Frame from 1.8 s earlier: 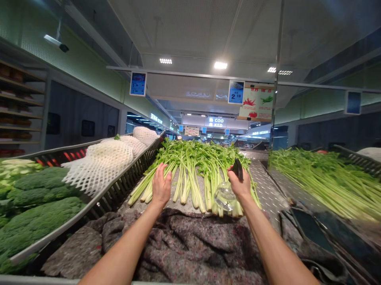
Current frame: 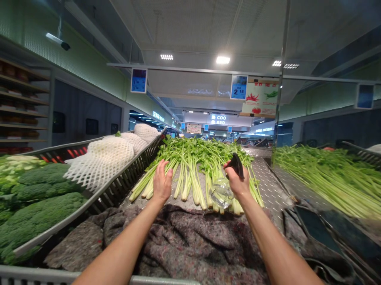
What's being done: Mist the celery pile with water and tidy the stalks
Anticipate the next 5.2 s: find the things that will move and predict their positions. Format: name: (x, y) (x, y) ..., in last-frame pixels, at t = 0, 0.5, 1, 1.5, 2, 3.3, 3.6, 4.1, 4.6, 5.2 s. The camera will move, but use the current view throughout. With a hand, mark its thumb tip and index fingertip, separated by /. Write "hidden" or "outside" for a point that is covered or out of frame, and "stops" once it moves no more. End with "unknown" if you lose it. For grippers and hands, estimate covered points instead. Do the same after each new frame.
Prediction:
clear spray bottle with black trigger head: (226, 185) (221, 186) (208, 188) (198, 199) (194, 205) (216, 186) (220, 185) (230, 185) (247, 179) (239, 180)
right hand: (226, 167)/(226, 163) (222, 167)/(222, 162) (209, 170)/(209, 163) (197, 178)/(195, 172) (191, 184)/(188, 178) (218, 166)/(217, 161) (222, 166)/(222, 162) (230, 165)/(230, 163) (249, 161)/(251, 157) (242, 163)/(243, 158)

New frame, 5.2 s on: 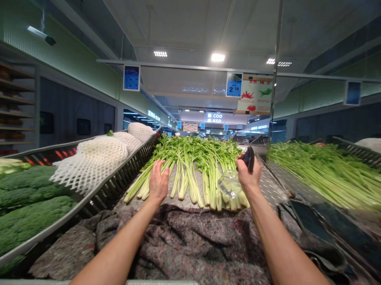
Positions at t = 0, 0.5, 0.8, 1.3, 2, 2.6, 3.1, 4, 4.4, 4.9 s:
clear spray bottle with black trigger head: (235, 177) (227, 180) (222, 182) (217, 184) (201, 191) (200, 188) (207, 187) (223, 183) (237, 181) (237, 184)
left hand: (166, 168)/(166, 162) (167, 169)/(165, 162) (167, 169)/(166, 162) (167, 169)/(166, 162) (167, 169)/(165, 162) (166, 169)/(165, 162) (167, 169)/(166, 162) (168, 170)/(167, 164) (168, 169)/(167, 163) (179, 163)/(177, 157)
right hand: (238, 160)/(239, 155) (228, 162)/(228, 157) (223, 164)/(222, 158) (216, 165)/(216, 160) (201, 172)/(200, 164) (202, 171)/(202, 162) (209, 167)/(208, 162) (221, 162)/(220, 160) (238, 163)/(238, 160) (238, 164)/(238, 162)

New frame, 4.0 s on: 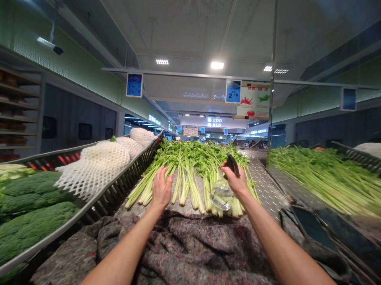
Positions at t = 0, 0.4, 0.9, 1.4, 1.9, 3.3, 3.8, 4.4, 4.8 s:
clear spray bottle with black trigger head: (224, 188) (238, 186) (238, 189) (235, 190) (233, 189) (220, 195) (220, 195) (224, 193) (225, 195)
left hand: (170, 175)/(169, 169) (171, 174)/(169, 168) (181, 168)/(179, 162) (179, 170)/(177, 164) (182, 172)/(179, 165) stops
right hand: (222, 167)/(222, 165) (239, 168)/(239, 165) (239, 169)/(239, 167) (234, 171)/(234, 169) (234, 170)/(233, 168) (220, 176)/(219, 173) (219, 176)/(217, 173) (223, 174)/(223, 170) (222, 174)/(222, 173)

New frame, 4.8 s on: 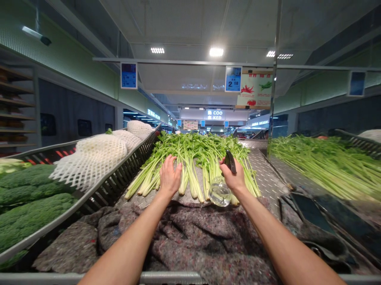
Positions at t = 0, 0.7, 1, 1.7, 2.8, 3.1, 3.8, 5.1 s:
clear spray bottle with black trigger head: (223, 184) (213, 189) (213, 188) (203, 192) (181, 178) (184, 179) (183, 182) (183, 183)
left hand: (179, 163)/(177, 157) (180, 163)/(178, 157) (206, 181)/(199, 163) (212, 187)/(207, 167) (188, 167)/(184, 163) (191, 169)/(187, 161) (189, 170)/(187, 164) (189, 169)/(186, 165)
right hand: (220, 164)/(220, 162) (211, 168)/(209, 165) (208, 167)/(210, 163) (194, 180)/(199, 161) (189, 188)/(187, 175) stops

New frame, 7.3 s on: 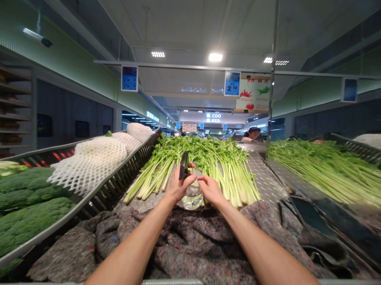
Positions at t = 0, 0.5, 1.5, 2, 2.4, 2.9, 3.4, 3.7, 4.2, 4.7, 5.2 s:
clear spray bottle with black trigger head: (190, 188) (191, 188) (192, 189) (192, 190) (192, 190) (189, 188) (185, 186) (183, 185) (191, 190) (221, 180) (224, 183)
left hand: (195, 175)/(193, 167) (197, 175)/(195, 168) (197, 177)/(196, 168) (197, 177)/(196, 168) (199, 178)/(198, 171) (196, 175)/(194, 169) (190, 172)/(187, 167) (189, 170)/(185, 166) (200, 175)/(195, 167) (193, 170)/(188, 160) (183, 168)/(178, 163)

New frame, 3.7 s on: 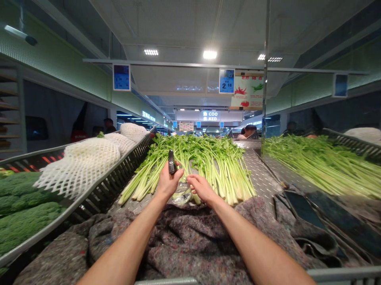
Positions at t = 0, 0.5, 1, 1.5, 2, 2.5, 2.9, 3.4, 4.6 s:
clear spray bottle with black trigger head: (178, 184) (186, 189) (216, 178) (219, 181) (225, 177) (221, 180) (220, 181) (221, 179) (224, 181)
left hand: (183, 169)/(180, 165) (195, 174)/(190, 166) (188, 168)/(183, 159) (178, 168)/(173, 162) (197, 211)/(201, 187) (182, 172)/(176, 164) (180, 169)/(173, 160) stops
right hand: (187, 179)/(184, 179) (183, 187)/(185, 167) (214, 162)/(216, 158) (216, 165)/(217, 160) (225, 160)/(226, 154) (220, 163)/(219, 157) (218, 164)/(218, 159) (220, 162)/(220, 158) (225, 161)/(226, 158)

